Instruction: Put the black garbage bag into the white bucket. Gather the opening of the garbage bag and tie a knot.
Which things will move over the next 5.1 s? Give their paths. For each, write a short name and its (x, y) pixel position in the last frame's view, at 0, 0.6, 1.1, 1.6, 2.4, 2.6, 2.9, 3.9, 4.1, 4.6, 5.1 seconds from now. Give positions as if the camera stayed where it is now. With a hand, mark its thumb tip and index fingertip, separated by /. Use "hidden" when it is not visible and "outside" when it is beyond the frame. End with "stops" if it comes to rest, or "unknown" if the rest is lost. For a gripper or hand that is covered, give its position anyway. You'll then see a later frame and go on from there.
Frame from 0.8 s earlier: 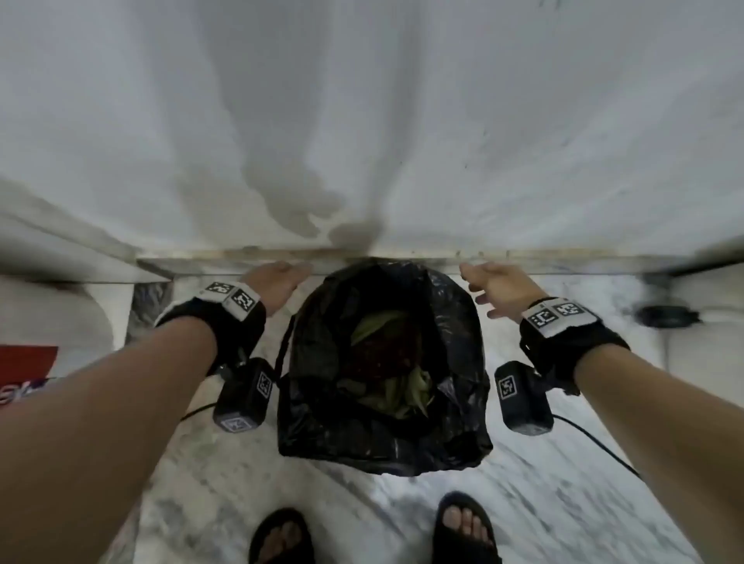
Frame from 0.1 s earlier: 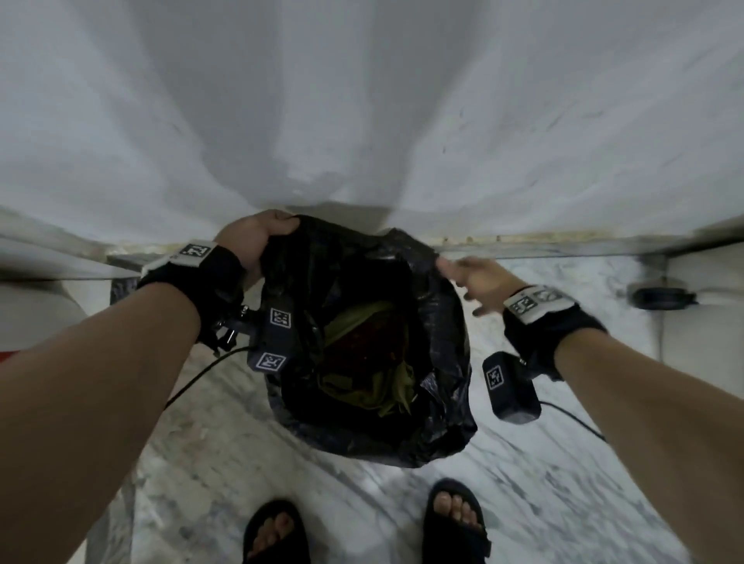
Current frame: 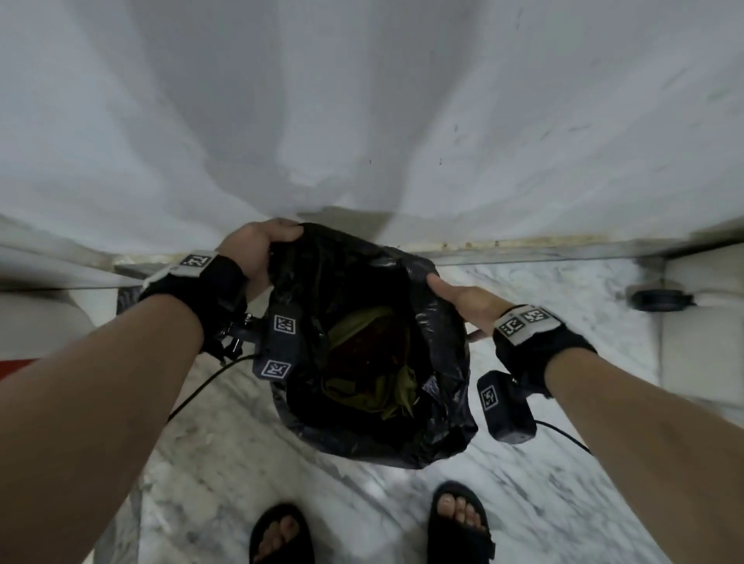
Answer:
black garbage bag: (372, 347) (358, 388) (348, 396) (371, 426) (418, 426) (415, 414) (397, 424) (374, 369) (382, 361) (389, 356) (377, 361)
left hand: (302, 230)/(312, 234) (245, 347)/(256, 335) (184, 377)/(174, 394) (76, 389)/(69, 405) (238, 266)/(254, 265) (347, 289)/(385, 255) (382, 300)/(392, 253) (269, 265)/(266, 274) (276, 280)/(270, 285) (276, 240)/(284, 264) (285, 287)/(296, 294)
right hand: (422, 276)/(429, 302) (440, 343)/(450, 369) (456, 372)/(481, 391) (635, 442)/(625, 434) (593, 224)/(632, 275) (479, 225)/(467, 230) (411, 283)/(376, 227) (462, 334)/(505, 333) (478, 319)/(519, 329) (492, 257)/(468, 267) (433, 316)/(449, 331)

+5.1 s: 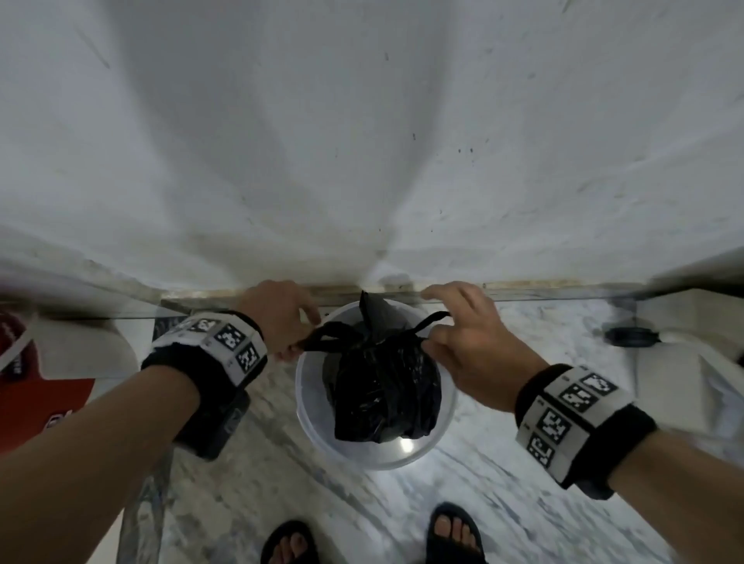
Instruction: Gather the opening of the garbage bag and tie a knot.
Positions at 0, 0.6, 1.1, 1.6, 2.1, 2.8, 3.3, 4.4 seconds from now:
black garbage bag: (382, 378) (389, 373) (385, 390) (391, 400) (385, 396) (386, 377) (385, 381) (382, 398)
left hand: (315, 322)/(322, 327) (326, 289)/(327, 295) (407, 334)/(413, 326) (413, 358)/(414, 360) (355, 345)/(377, 335) (347, 316)/(346, 319) (342, 323)/(331, 326) (315, 349)/(311, 356)
right hand: (424, 345)/(437, 357) (438, 303)/(414, 313) (421, 329)/(388, 308) (411, 345)/(408, 348) (430, 337)/(430, 335) (471, 345)/(490, 354) (458, 342)/(462, 362) (473, 377)/(473, 369)

